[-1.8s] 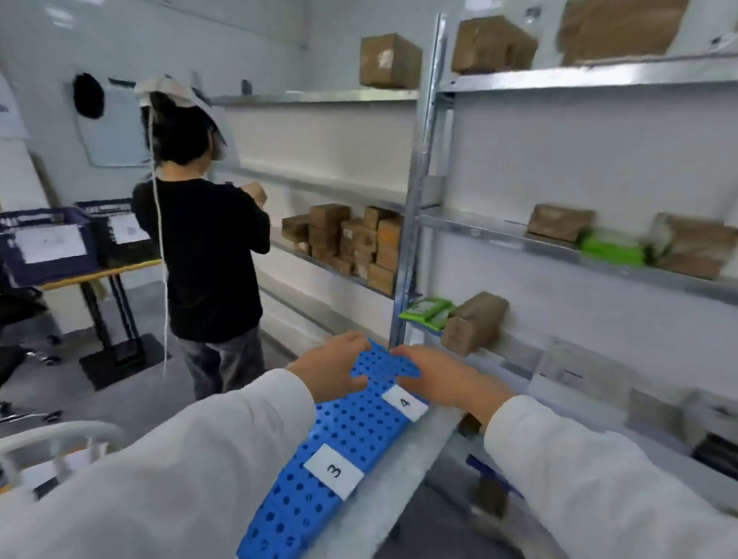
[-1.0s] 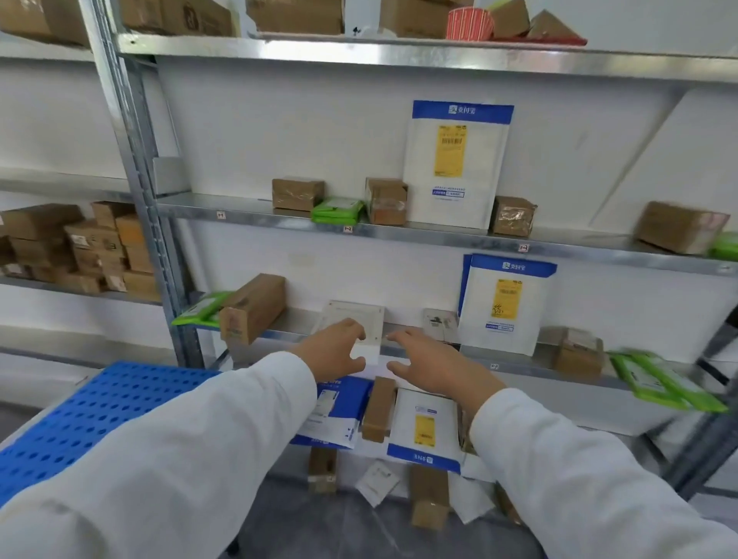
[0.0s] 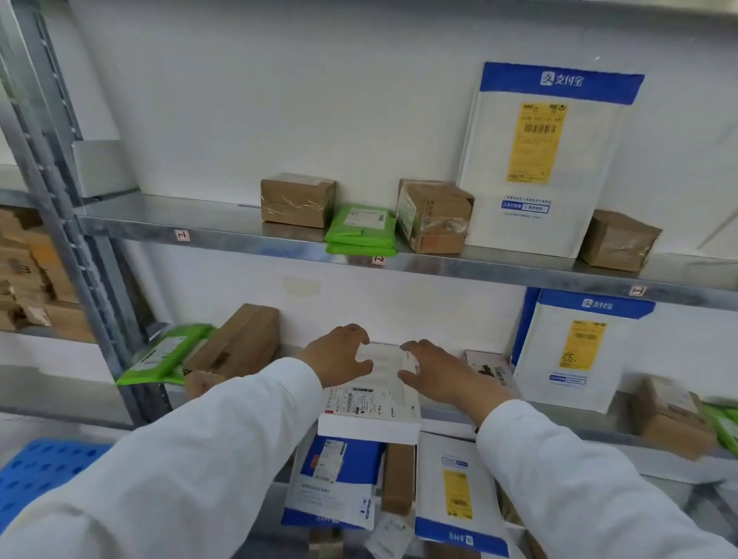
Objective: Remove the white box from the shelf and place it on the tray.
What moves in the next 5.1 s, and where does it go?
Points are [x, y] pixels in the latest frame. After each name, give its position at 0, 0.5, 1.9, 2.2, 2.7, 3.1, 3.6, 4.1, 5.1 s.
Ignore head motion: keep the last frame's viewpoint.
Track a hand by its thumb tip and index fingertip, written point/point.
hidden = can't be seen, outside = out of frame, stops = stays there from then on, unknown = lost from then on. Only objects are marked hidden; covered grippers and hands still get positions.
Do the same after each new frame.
flat white box: [374, 391] [374, 391] [375, 379] [375, 378] [329, 388] [243, 442] outside hidden hidden
left hand: [373, 360]/[369, 338] [363, 365]/[360, 351] [361, 370]/[342, 375] [360, 372]/[341, 374] [307, 387]/[277, 383] [207, 454]/[158, 453] outside unknown
right hand: [397, 368]/[400, 342] [391, 372]/[396, 353] [386, 378]/[408, 367] [386, 376]/[409, 361] [340, 386]/[358, 356] [260, 437]/[278, 382] outside unknown

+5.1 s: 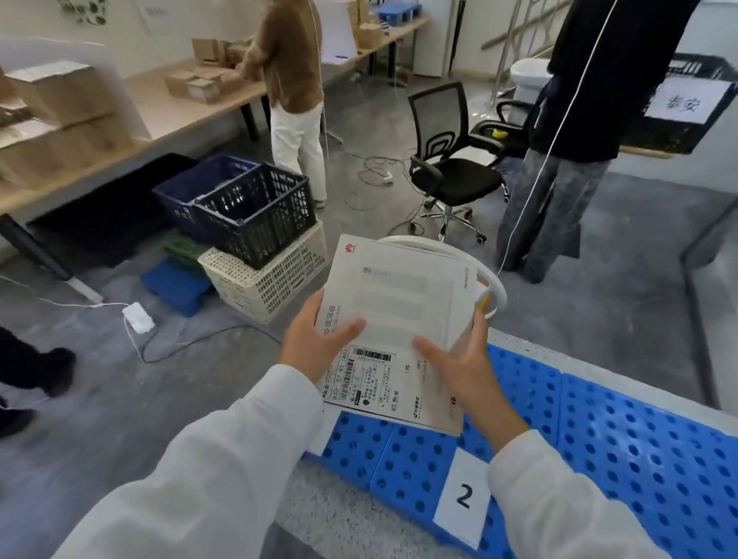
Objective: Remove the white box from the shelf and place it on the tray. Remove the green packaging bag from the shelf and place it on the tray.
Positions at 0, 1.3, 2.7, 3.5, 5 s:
flat white box: [397, 332] [383, 296] [391, 291] hidden hidden
left hand: [364, 323]/[344, 292] [347, 268]/[342, 256] [363, 275]/[368, 247] outside unknown
right hand: [416, 336]/[472, 296] [379, 280]/[422, 269] [391, 287]/[414, 276] outside unknown

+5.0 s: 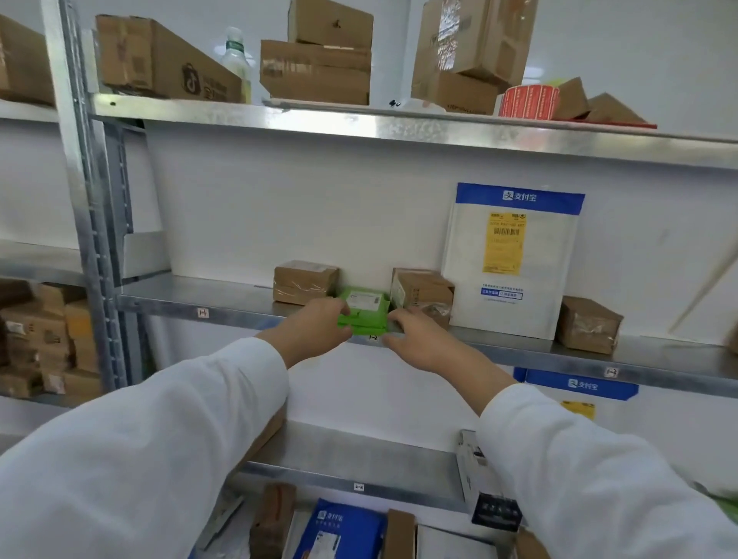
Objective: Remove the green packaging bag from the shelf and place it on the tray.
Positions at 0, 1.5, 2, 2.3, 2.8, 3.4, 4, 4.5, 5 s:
stack of green mailer bags: [363, 310] [363, 301] [361, 282] [324, 330] [226, 460] outside outside hidden hidden
left hand: [351, 325]/[348, 309] [347, 299]/[343, 300] [334, 301]/[335, 279] [302, 370]/[293, 337] [193, 517]/[182, 484] outside outside unknown
right hand: [384, 334]/[386, 318] [368, 314]/[371, 296] [366, 311]/[377, 274] [335, 372]/[351, 323] [244, 511]/[264, 439] outside outside unknown

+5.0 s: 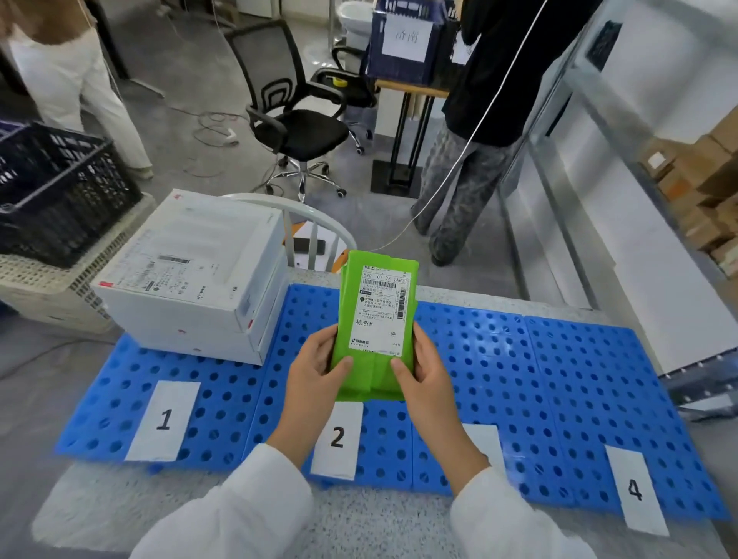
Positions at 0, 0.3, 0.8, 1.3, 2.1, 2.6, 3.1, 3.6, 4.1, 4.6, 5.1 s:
stack of green mailer bags: [376, 325] [352, 316] [342, 317] [331, 318] hidden hidden hidden hidden hidden hidden hidden
left hand: [351, 360]/[344, 327] [329, 342]/[324, 317] [322, 338]/[319, 318] [313, 328]/[316, 307] [606, 434]/[611, 386] unknown
right hand: [394, 359]/[412, 320] [367, 344]/[382, 313] [353, 340]/[366, 318] [341, 337]/[350, 315] [621, 478]/[663, 419] unknown

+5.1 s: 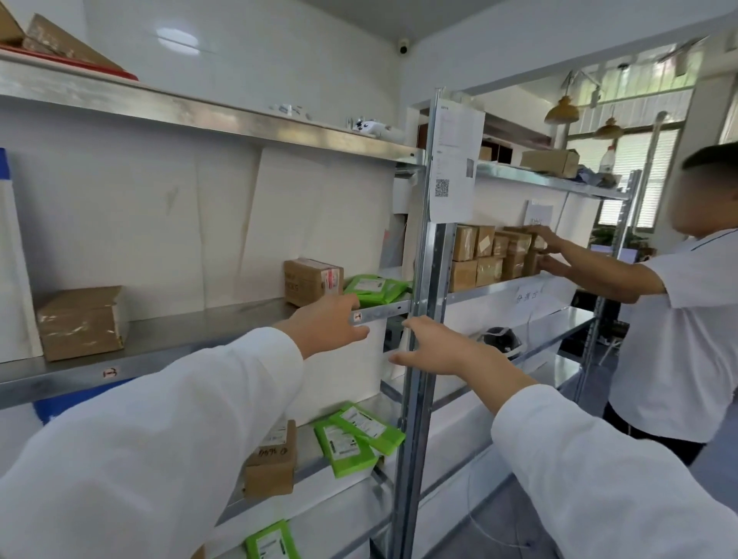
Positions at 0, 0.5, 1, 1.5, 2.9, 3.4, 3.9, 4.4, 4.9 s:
green mailer bag with white label: [376, 289] [376, 289] [376, 289] [377, 291] [382, 299] [390, 285] [380, 261] [185, 365] hidden
left hand: [368, 327]/[358, 310] [373, 285]/[365, 276] [382, 283]/[379, 279] [374, 281]/[363, 278] [375, 286]/[376, 292] [382, 274]/[383, 272] [377, 251]/[374, 248] [152, 363]/[143, 359] unknown
right hand: [387, 353]/[400, 322] [385, 290]/[392, 282] [389, 286]/[386, 281] [387, 290]/[385, 289] [395, 286]/[388, 285] [409, 285]/[404, 264] [401, 265]/[401, 238] [223, 364]/[214, 315] unknown

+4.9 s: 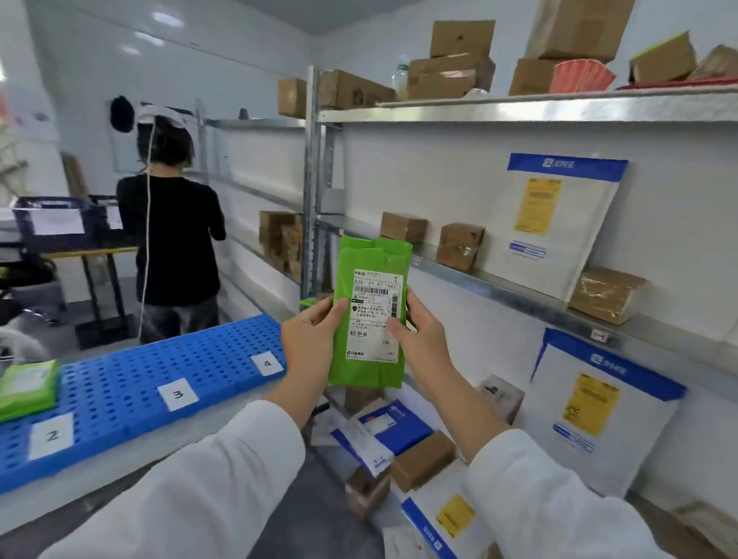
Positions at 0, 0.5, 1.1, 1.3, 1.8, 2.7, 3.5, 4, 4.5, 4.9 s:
green mailer bag with white label: [370, 312] [260, 288] [131, 295] [77, 301] outside [33, 284] [62, 329] [75, 361] [79, 370] [74, 365]
left hand: [347, 301]/[343, 298] [239, 281]/[238, 280] [105, 291]/[99, 288] [48, 293]/[42, 293] outside [2, 284]/[8, 278] [37, 334]/[41, 333] [53, 364]/[51, 369] [56, 370]/[54, 374] [46, 363]/[46, 364]
right hand: [390, 318]/[397, 282] [277, 292]/[275, 265] [155, 297]/[153, 267] [106, 299]/[105, 270] [31, 306]/[37, 282] [55, 283]/[57, 271] [79, 321]/[82, 314] [90, 351]/[93, 347] [94, 362]/[95, 360] [81, 357]/[94, 353]

